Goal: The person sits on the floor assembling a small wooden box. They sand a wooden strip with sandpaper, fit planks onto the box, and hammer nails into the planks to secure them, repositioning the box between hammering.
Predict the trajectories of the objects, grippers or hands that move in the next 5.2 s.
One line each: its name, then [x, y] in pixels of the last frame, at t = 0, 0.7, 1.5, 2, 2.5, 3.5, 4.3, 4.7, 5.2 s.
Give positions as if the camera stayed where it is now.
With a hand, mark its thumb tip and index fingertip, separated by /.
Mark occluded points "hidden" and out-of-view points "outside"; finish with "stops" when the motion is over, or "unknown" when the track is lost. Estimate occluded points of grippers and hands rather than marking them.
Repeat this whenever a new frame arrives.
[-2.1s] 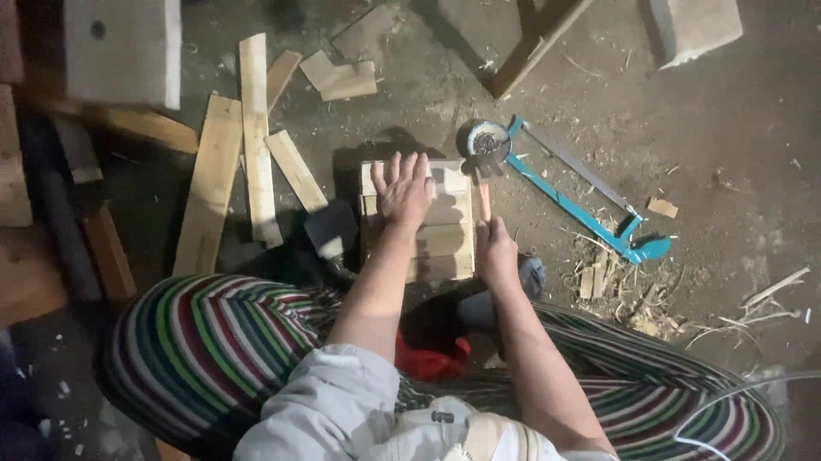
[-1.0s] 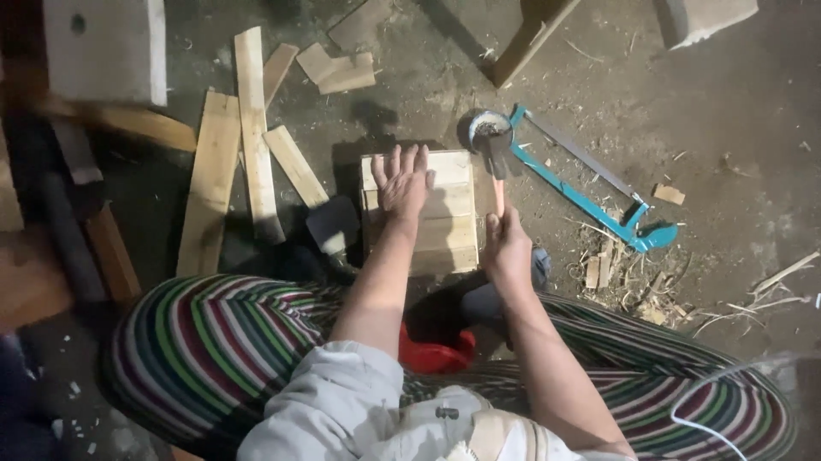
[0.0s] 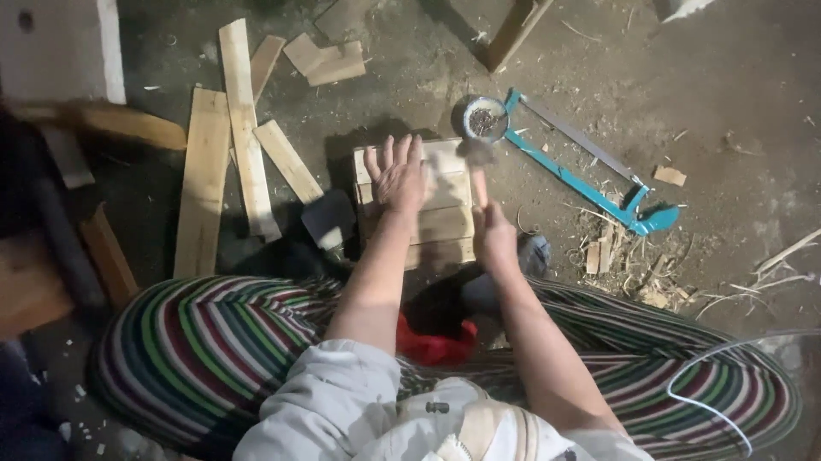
claw hammer with orange and black handle: [481, 195] [497, 193] [496, 192] [508, 190] [510, 197] [490, 200] [456, 198] [453, 182] [453, 182]
left hand: [427, 165]/[417, 141] [425, 164]/[416, 140] [424, 168]/[416, 143] [423, 166]/[417, 143] [424, 165]/[417, 141] [422, 166]/[415, 142] [369, 158]/[361, 149] [364, 164]/[357, 151] [366, 171]/[360, 160]
right hand: [479, 209]/[482, 209] [491, 204]/[490, 201] [483, 206]/[484, 210] [488, 206]/[493, 191] [488, 208]/[496, 189] [475, 209]/[478, 208] [468, 205]/[474, 195] [500, 137]/[503, 133] [485, 141]/[487, 132]

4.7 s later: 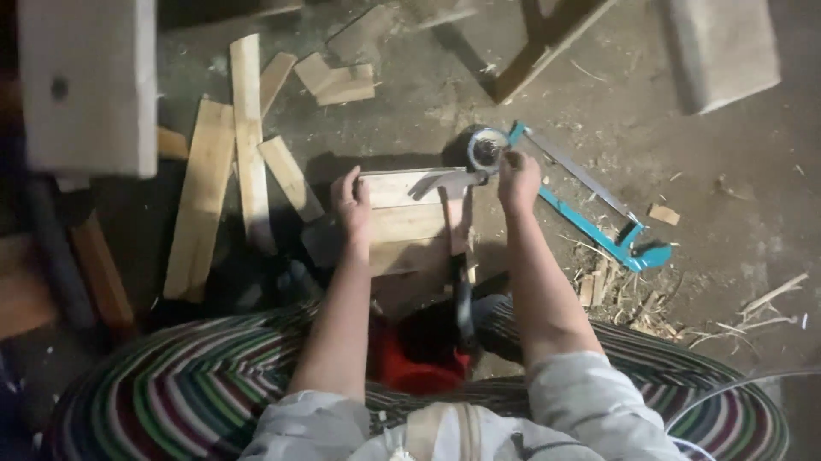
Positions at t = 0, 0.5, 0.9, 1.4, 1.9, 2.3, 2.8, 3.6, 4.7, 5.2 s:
small metal nail: hidden hidden hidden [499, 150] [442, 177] [383, 186] [372, 187] hidden hidden hidden
left hand: [365, 185]/[358, 172] [367, 193]/[361, 181] [366, 190]/[358, 177] [389, 162]/[387, 147] [439, 178]/[437, 171] [381, 182]/[378, 176] [370, 189]/[372, 188] [372, 187]/[372, 188] [376, 189]/[369, 182] [380, 191]/[378, 185]
right hand: [503, 164]/[506, 160] [488, 167]/[490, 158] [504, 164]/[503, 157] [502, 148]/[507, 142] [441, 181]/[449, 174] [419, 215]/[423, 208] [416, 225]/[422, 215] [401, 196]/[393, 183] [386, 182]/[384, 177] [389, 184]/[389, 182]

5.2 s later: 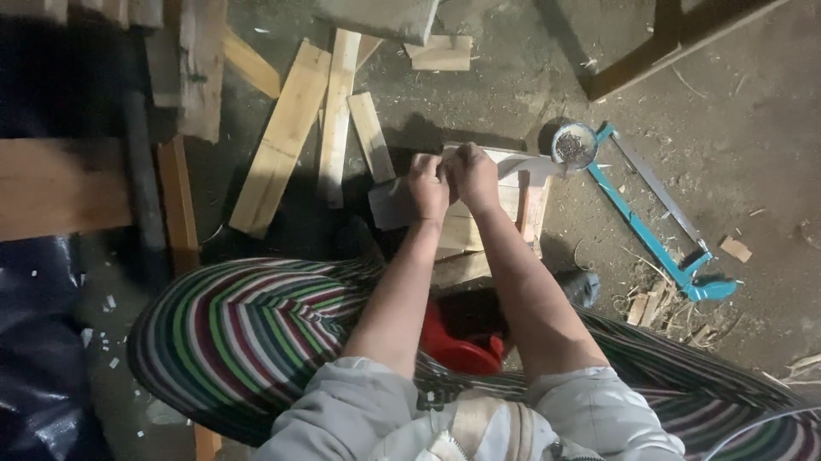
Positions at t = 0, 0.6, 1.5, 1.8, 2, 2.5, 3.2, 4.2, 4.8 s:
claw hammer with orange and black handle: [523, 209] [523, 209] [547, 193] [500, 185] [478, 178] [477, 184] [476, 187] [466, 187] [474, 184]
left hand: [442, 167]/[442, 161] [450, 161]/[447, 163] [440, 155]/[439, 161] [443, 154]/[439, 159] [441, 153]/[439, 156] [439, 146]/[441, 154] [440, 148]/[440, 154] [444, 155]/[440, 153] [443, 156]/[438, 158]
right hand: [457, 161]/[457, 159] [455, 168]/[459, 158] [531, 207]/[546, 201] [499, 207]/[500, 198] [478, 207]/[482, 178] [472, 211]/[485, 170] [472, 211]/[486, 171] [467, 212]/[475, 170] [473, 210]/[484, 170]

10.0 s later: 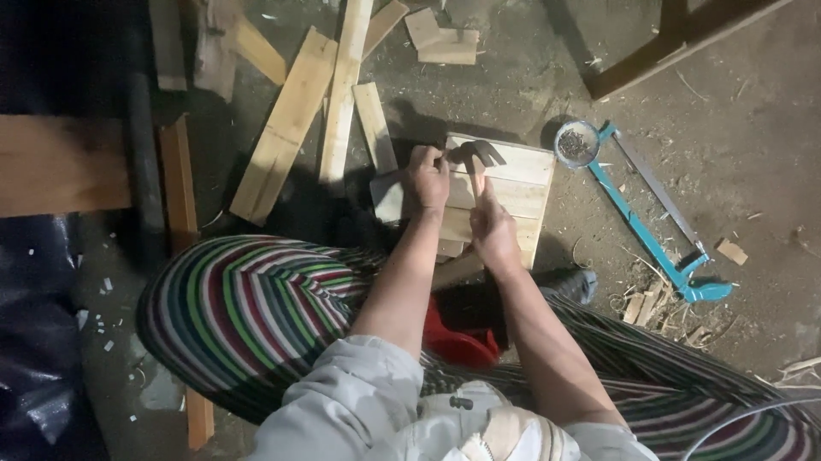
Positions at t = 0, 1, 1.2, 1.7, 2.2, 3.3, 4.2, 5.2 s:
claw hammer with orange and black handle: [480, 184] [480, 187] [482, 174] [483, 168] [498, 173] [486, 174] [486, 175] [480, 177]
left hand: [445, 160]/[442, 160] [446, 150]/[441, 156] [446, 152]/[440, 155] [440, 153]/[439, 153] [443, 152]/[439, 154] [445, 153]/[440, 143] [447, 152]/[448, 131] [447, 150]/[446, 129]
right hand: [472, 217]/[483, 178] [472, 216]/[487, 171] [477, 208]/[490, 165] [477, 201]/[490, 160] [489, 203]/[505, 161] [482, 208]/[496, 161] [481, 207]/[493, 168] [473, 208]/[487, 167]

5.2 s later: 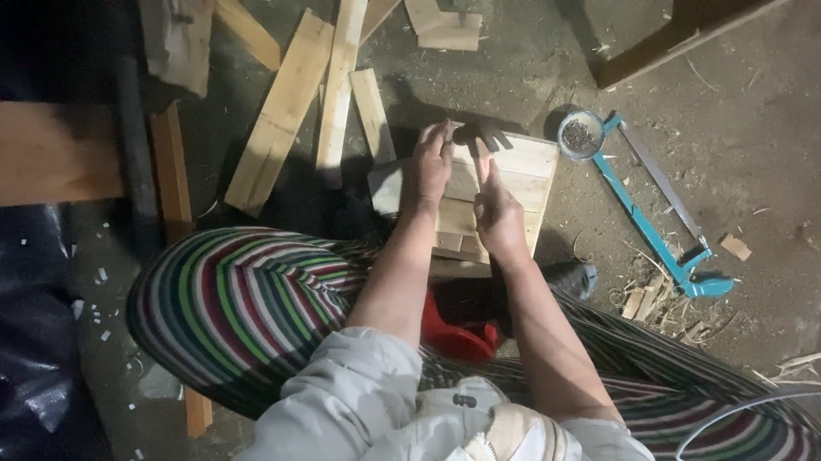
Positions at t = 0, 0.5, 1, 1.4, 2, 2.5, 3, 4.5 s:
claw hammer with orange and black handle: [485, 172] [481, 174] [488, 173] [487, 171] [491, 177] [479, 183] [482, 180] [504, 185]
left hand: [451, 143]/[450, 122] [455, 139]/[454, 125] [447, 141]/[446, 129] [446, 146]/[448, 127] [444, 147]/[446, 139] [449, 154]/[450, 130] stops
right hand: [477, 203]/[493, 161] [474, 204]/[489, 164] [478, 200]/[495, 158] [478, 198]/[495, 157] [480, 209]/[500, 162] [473, 208]/[478, 162] [477, 204]/[479, 161] [497, 210]/[515, 163]

